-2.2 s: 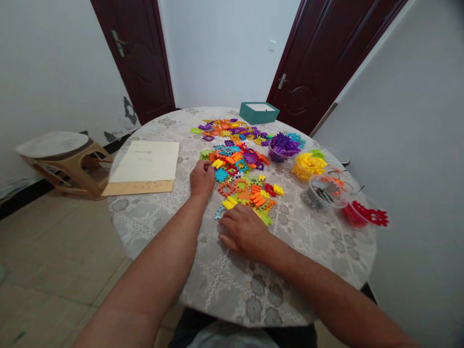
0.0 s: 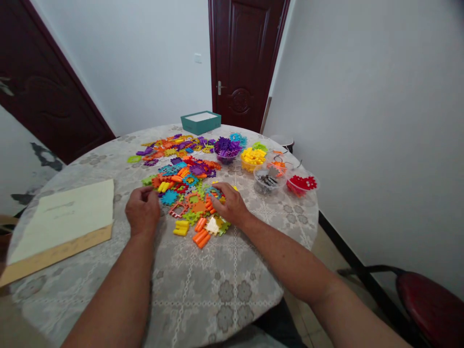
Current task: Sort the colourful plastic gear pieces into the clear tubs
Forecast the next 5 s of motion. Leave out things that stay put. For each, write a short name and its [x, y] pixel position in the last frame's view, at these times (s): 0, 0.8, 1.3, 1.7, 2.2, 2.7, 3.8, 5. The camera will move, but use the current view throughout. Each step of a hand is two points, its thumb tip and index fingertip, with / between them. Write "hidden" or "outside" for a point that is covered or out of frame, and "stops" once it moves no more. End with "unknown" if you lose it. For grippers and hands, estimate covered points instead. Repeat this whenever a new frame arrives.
light blue square frame piece: [214, 192] [200, 205] [158, 191] [167, 193] [168, 194] [182, 194] [188, 193] [221, 182]
blue round gear ring: [191, 180] [191, 180] [191, 180] [191, 180] [206, 184] [223, 175] [219, 184] [225, 178]
left hand: [159, 192]/[157, 187] [204, 210]/[209, 210] [167, 192]/[164, 189] [156, 190]/[163, 189] [158, 187]/[166, 189] [185, 194]/[184, 190] [189, 197]/[189, 189] [181, 193]/[181, 186]
right hand: [217, 197]/[215, 187] [204, 218]/[195, 202] [212, 208]/[204, 199] [192, 202]/[189, 193] [201, 198]/[203, 195] [227, 186]/[221, 184] [223, 187]/[221, 180] [226, 180]/[226, 179]

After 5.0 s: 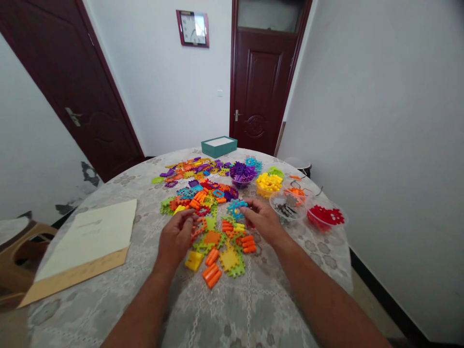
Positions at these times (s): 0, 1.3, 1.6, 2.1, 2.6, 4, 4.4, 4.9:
yellow ridged piece: [251, 217] [251, 217] [251, 217] [251, 217] [252, 215] [198, 212] [202, 215] [208, 222]
left hand: [194, 220]/[195, 212] [173, 218]/[174, 216] [172, 219]/[174, 215] [172, 219]/[175, 215] [173, 219]/[175, 214] [201, 219]/[200, 221] [203, 223]/[202, 223] [207, 228]/[206, 226]
right hand: [240, 209]/[240, 207] [258, 163]/[255, 161] [258, 216]/[253, 211] [257, 231]/[252, 219] [253, 221]/[251, 212] [242, 228]/[238, 226] [241, 235]/[238, 228] [243, 231]/[240, 229]

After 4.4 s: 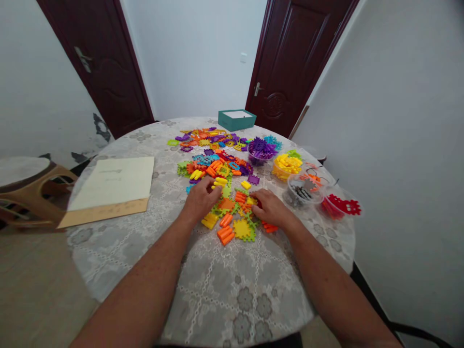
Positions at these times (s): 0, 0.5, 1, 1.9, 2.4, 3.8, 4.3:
yellow ridged piece: [220, 181] [225, 188] [225, 187] [222, 186] [237, 187] [287, 156] hidden
small yellow ridged piece: [251, 201] [251, 200] [249, 190] [239, 195] [246, 190] [289, 158] hidden
left hand: [221, 188]/[219, 188] [224, 194]/[223, 192] [223, 193]/[222, 191] [221, 191]/[220, 188] [237, 193]/[232, 193] [194, 187]/[193, 187] [193, 186]/[194, 187]
right hand: [253, 206]/[250, 200] [255, 203]/[253, 201] [249, 195]/[247, 191] [241, 199]/[238, 195] [247, 194]/[244, 183] [290, 155]/[291, 154] [284, 159]/[285, 158]

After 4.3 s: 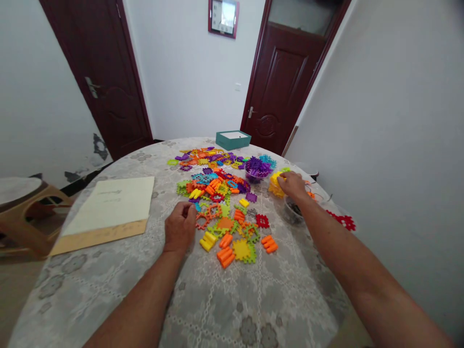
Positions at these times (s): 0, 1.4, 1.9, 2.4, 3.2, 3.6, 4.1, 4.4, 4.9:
orange ridged piece: [269, 244] [262, 242] [253, 240] [265, 229] [253, 237] [253, 236] [305, 195] [315, 180] hidden
orange ridged piece: [226, 256] [232, 254] [245, 239] [261, 224] [251, 232] [250, 233] [303, 192] [314, 178] hidden
narrow orange ridged piece: [225, 241] [225, 241] [225, 241] [225, 241] [238, 231] [243, 233] [300, 197] [313, 181] hidden
left hand: [195, 206]/[195, 207] [230, 259]/[234, 251] [242, 241]/[240, 241] [214, 232]/[217, 228] [238, 234]/[239, 228] [241, 237]/[238, 234] [213, 215]/[209, 213] [206, 211]/[202, 212] [207, 214]/[205, 213]
right hand: [281, 177]/[281, 176] [259, 243]/[262, 244] [253, 242]/[253, 239] [262, 229]/[260, 223] [252, 243]/[251, 230] [250, 245]/[250, 233] [303, 196]/[302, 190] [312, 182]/[313, 179] [299, 193]/[294, 190]

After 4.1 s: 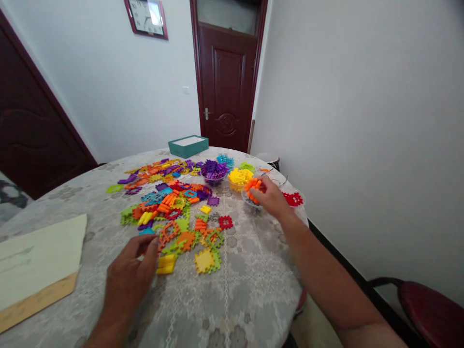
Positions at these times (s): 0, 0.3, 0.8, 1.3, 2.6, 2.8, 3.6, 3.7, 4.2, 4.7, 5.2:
orange ridged piece: [254, 189] [266, 170] hidden hidden hidden hidden hidden hidden hidden hidden hidden
orange ridged piece: [252, 187] [265, 169] hidden hidden hidden hidden hidden hidden hidden hidden hidden
narrow orange ridged piece: [250, 191] [265, 172] hidden hidden hidden hidden hidden hidden hidden hidden hidden
red square gear piece: [225, 222] [225, 222] [225, 222] [221, 227] [223, 221] [221, 220] [284, 199] hidden hidden hidden hidden
red gear piece: hidden hidden hidden hidden hidden hidden hidden hidden hidden [185, 219] [246, 212]
yellow solid square piece: [204, 260] [204, 260] [204, 260] [204, 260] [189, 255] [188, 246] [176, 260] [177, 261] [176, 282] stops
left hand: [160, 241]/[158, 239] [152, 240]/[151, 241] [155, 242]/[155, 240] [190, 280]/[183, 240] [182, 256]/[188, 252] [181, 250]/[185, 245] [172, 255]/[177, 243] [172, 255]/[176, 246] [170, 256]/[173, 249] [168, 264]/[174, 253] [169, 258]/[173, 248]
right hand: [251, 191]/[251, 184] [264, 173]/[265, 170] [251, 187]/[247, 186] [219, 242]/[212, 227] [220, 227]/[220, 215] [222, 223]/[221, 221] [285, 195]/[284, 190] [278, 196]/[276, 190] [190, 212]/[181, 211] [191, 227]/[190, 226] [245, 222]/[244, 218]

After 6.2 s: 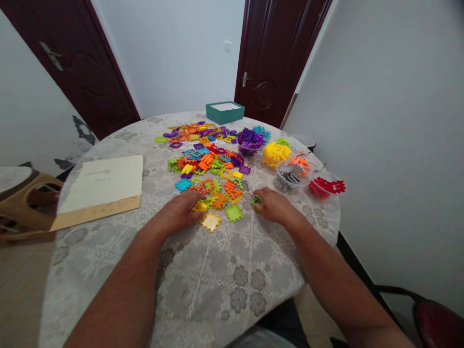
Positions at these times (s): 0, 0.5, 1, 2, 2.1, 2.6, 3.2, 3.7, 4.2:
green gear ring: [256, 201] [255, 208] [238, 210] [239, 201] [227, 195] [181, 179] [189, 182] stops
green solid square piece: [233, 213] [233, 213] [233, 213] [236, 207] [224, 198] [181, 182] [189, 185] stops
orange solid square piece: [218, 201] [218, 201] [218, 201] hidden hidden [221, 200] [217, 211] [218, 216] [218, 220]
yellow ridged piece: [201, 206] [193, 198] [193, 196] [175, 205] stops
left hand: [201, 211]/[207, 199] [192, 201]/[199, 191] [200, 196]/[203, 189] [221, 205]/[223, 197] [223, 205]/[224, 197] [181, 180]/[175, 170] [190, 185]/[185, 175] stops
right hand: [257, 205]/[252, 196] [250, 203]/[253, 202] [240, 212]/[237, 207] [240, 201]/[239, 199] [230, 196]/[231, 193] [218, 206]/[213, 195] [215, 216]/[213, 204] [218, 219]/[215, 216] [223, 207]/[217, 195]

